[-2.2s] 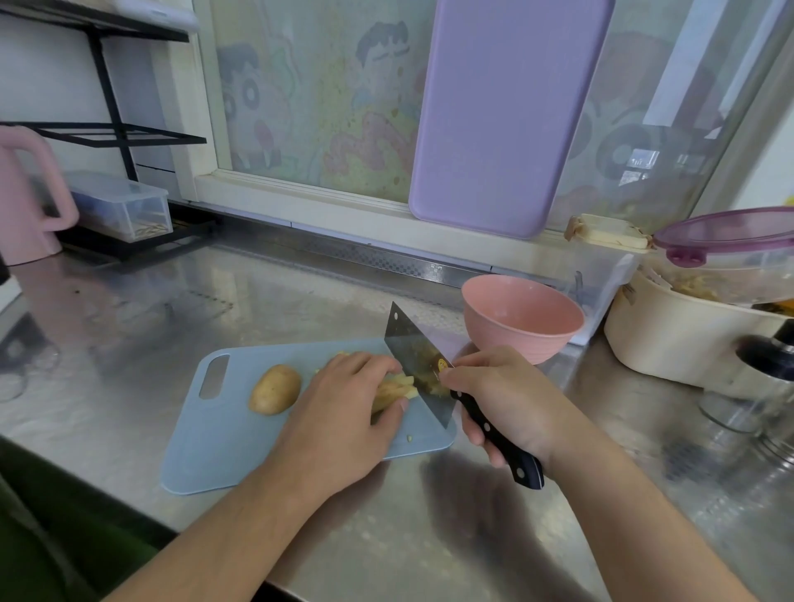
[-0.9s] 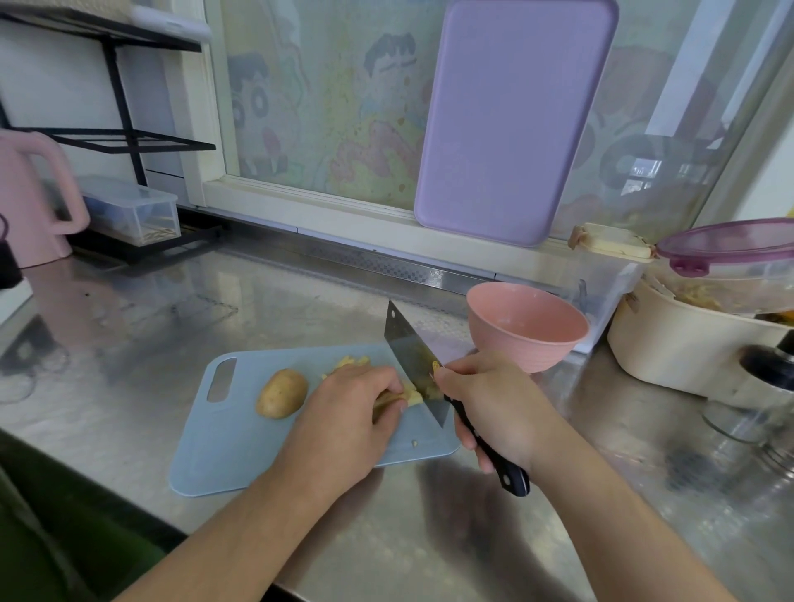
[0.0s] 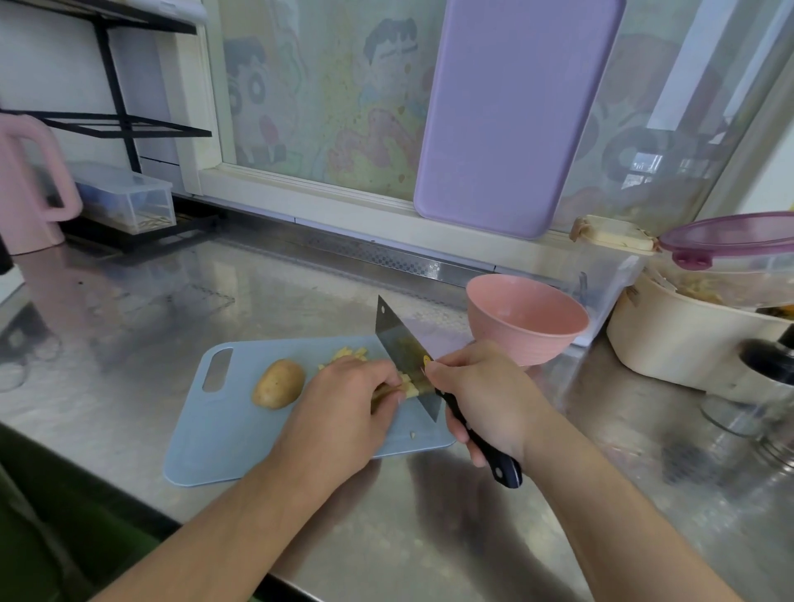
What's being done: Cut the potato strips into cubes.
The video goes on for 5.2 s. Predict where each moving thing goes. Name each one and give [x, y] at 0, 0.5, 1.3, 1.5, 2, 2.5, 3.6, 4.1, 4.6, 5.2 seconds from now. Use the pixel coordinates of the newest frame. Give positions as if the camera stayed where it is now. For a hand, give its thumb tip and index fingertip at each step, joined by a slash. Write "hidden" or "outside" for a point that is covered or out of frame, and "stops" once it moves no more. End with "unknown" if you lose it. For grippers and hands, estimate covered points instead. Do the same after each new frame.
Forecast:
black-handled cleaver: [419, 365] [427, 360] [420, 358] [428, 355] [428, 363] [423, 369] [425, 371] [414, 380] stops
left hand: [399, 394]/[396, 391] [398, 391]/[397, 387] [393, 389]/[394, 391] [389, 383]/[396, 390] [396, 387]/[394, 383] [395, 392]/[390, 391] [389, 391]/[391, 394] [392, 393]/[392, 394] [395, 391]/[392, 382] [341, 357]/[352, 349]
right hand: [440, 371]/[451, 405] [450, 360]/[463, 402] [444, 362]/[456, 405] [452, 359]/[469, 401] [448, 362]/[464, 406] [444, 365]/[457, 408] [443, 367]/[460, 412] [438, 381]/[443, 418] [434, 378]/[435, 418] [437, 376]/[435, 408]

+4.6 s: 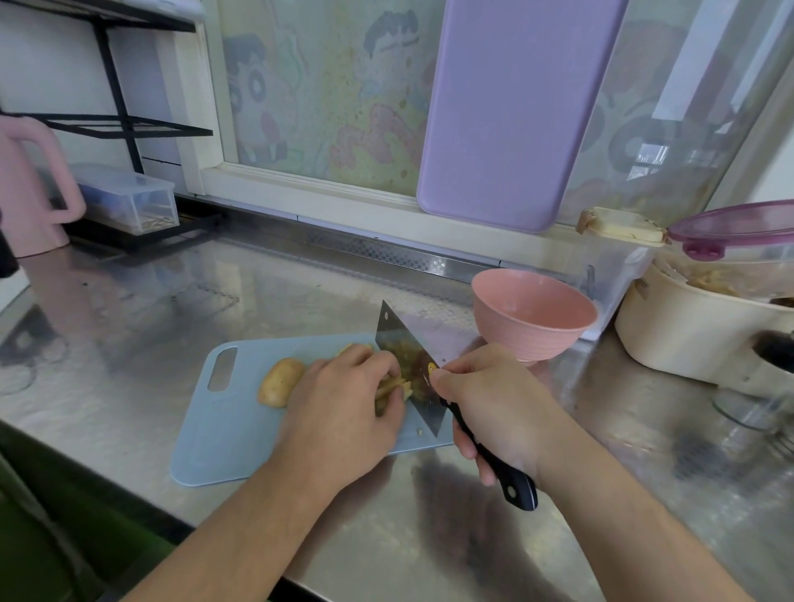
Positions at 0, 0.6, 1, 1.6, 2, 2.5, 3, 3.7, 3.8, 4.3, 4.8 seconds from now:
small pile of potato strips and slices: hidden [363, 356] [358, 352] [328, 352] stops
left hand: [401, 389]/[398, 379] [346, 355]/[357, 346] [358, 348]/[357, 339] [399, 403]/[403, 390] [392, 393]/[397, 389] [388, 398]/[396, 396] [388, 396]/[396, 396] [388, 390]/[396, 392] stops
right hand: [441, 374]/[443, 415] [444, 372]/[442, 405] [445, 373]/[440, 408] [443, 372]/[446, 414] [452, 369]/[456, 411] [451, 365]/[471, 408] [450, 368]/[464, 411] [447, 363]/[453, 405] [450, 363]/[461, 406] [444, 362]/[461, 412] [441, 371]/[454, 411]

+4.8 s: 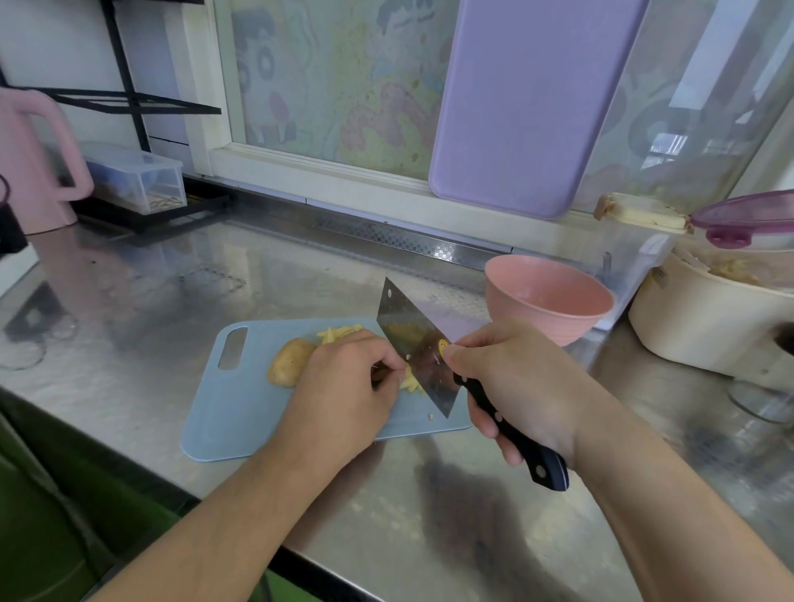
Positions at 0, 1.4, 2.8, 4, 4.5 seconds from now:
black-handled cleaver: [431, 355] [428, 356] [428, 349] [418, 374] [418, 353]
left hand: [394, 372]/[404, 375] [389, 371]/[397, 375] [390, 372]/[395, 368] [392, 374]/[389, 380] [370, 361]/[381, 355]
right hand: [456, 354]/[469, 394] [447, 347]/[461, 401] [453, 348]/[470, 391] [442, 370]/[460, 411] [442, 350]/[459, 398]

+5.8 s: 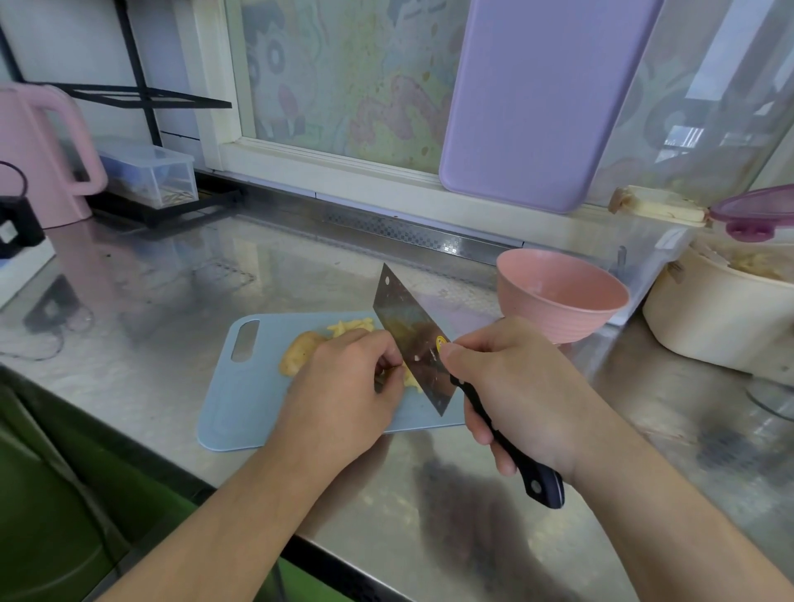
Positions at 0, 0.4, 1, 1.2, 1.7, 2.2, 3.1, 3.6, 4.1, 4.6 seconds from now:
black-handled cleaver: [427, 350] [427, 351] [426, 372] [424, 365] [428, 364] [425, 361] [425, 356] [418, 367] [419, 375] [427, 359]
bunch of potato strips: [407, 376] [407, 377] [402, 376] [400, 375] [396, 374] [398, 378] [399, 375] [393, 384] [396, 382] [398, 380]
left hand: [398, 368]/[397, 370] [397, 367]/[397, 373] [394, 372]/[397, 376] [397, 370]/[398, 376] [388, 368]/[391, 368] [390, 370]/[391, 374] [389, 371]/[390, 375] [388, 373]/[385, 378] [390, 373]/[389, 376] [380, 365]/[381, 362]
right hand: [453, 347]/[481, 390] [453, 350]/[476, 392] [453, 370]/[468, 408] [450, 363]/[464, 403] [454, 360]/[466, 406] [450, 359]/[466, 405] [450, 354]/[462, 404] [446, 363]/[466, 408] [445, 373]/[458, 420] [452, 355]/[465, 404]

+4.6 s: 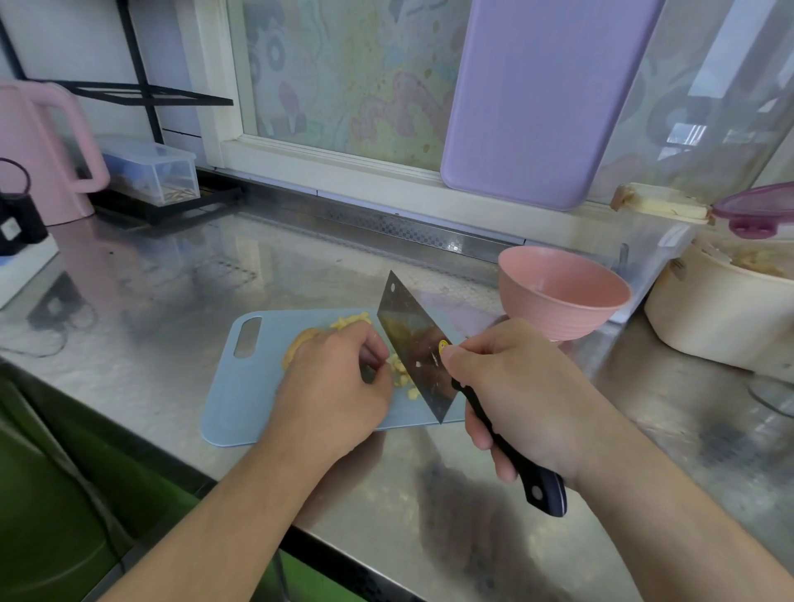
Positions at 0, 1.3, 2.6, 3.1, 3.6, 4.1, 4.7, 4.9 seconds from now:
black-handled cleaver: [429, 355] [426, 366] [435, 341] [422, 355] [421, 355] [413, 365] [423, 354] [415, 365]
left hand: [382, 362]/[383, 359] [387, 370]/[386, 369] [373, 364]/[377, 372] [369, 371]/[375, 373] [376, 369]/[379, 376] stops
right hand: [454, 351]/[467, 400] [452, 363]/[467, 405] [461, 341]/[473, 382] [452, 355]/[470, 397] [448, 354]/[467, 401] [436, 369]/[446, 407] [450, 353]/[465, 400] [441, 364]/[456, 410]

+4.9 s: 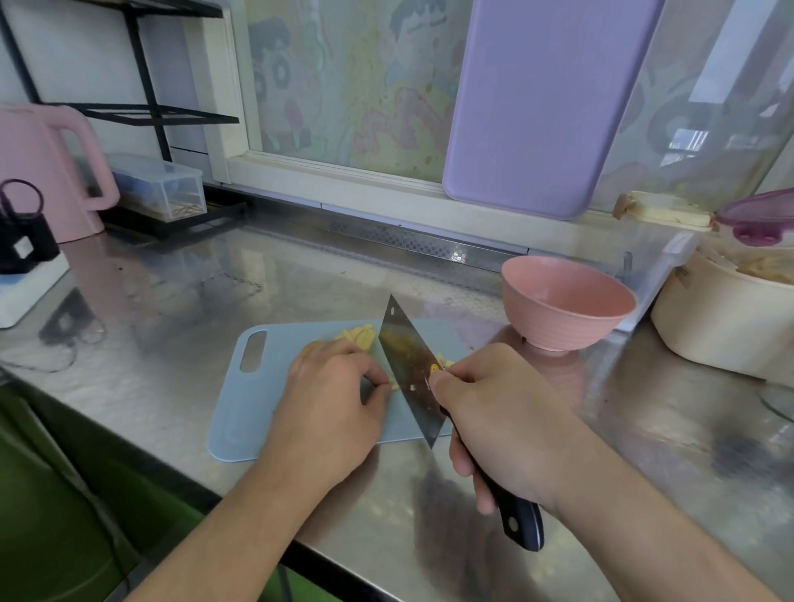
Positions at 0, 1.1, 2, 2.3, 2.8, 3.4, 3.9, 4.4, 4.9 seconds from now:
black-handled cleaver: [419, 377] [409, 376] [474, 338] [480, 333] [468, 332] [447, 381] [447, 375] [446, 374] [451, 384]
bunch of potato strips: [395, 385] [439, 376] stops
left hand: [385, 383]/[388, 387] [387, 384]/[390, 386] [431, 428]/[434, 435] [420, 403]/[426, 410] [406, 335]/[415, 347] [440, 354]/[451, 358] [416, 331]/[414, 337] [428, 308]/[438, 313] [429, 356]/[425, 359]
right hand: [446, 376]/[462, 423] [427, 375]/[437, 416] [494, 334]/[496, 369] [500, 330]/[503, 362] [494, 344]/[514, 386] [452, 395]/[465, 377] [451, 393]/[475, 368] [453, 396]/[476, 373] [460, 404]/[480, 380]

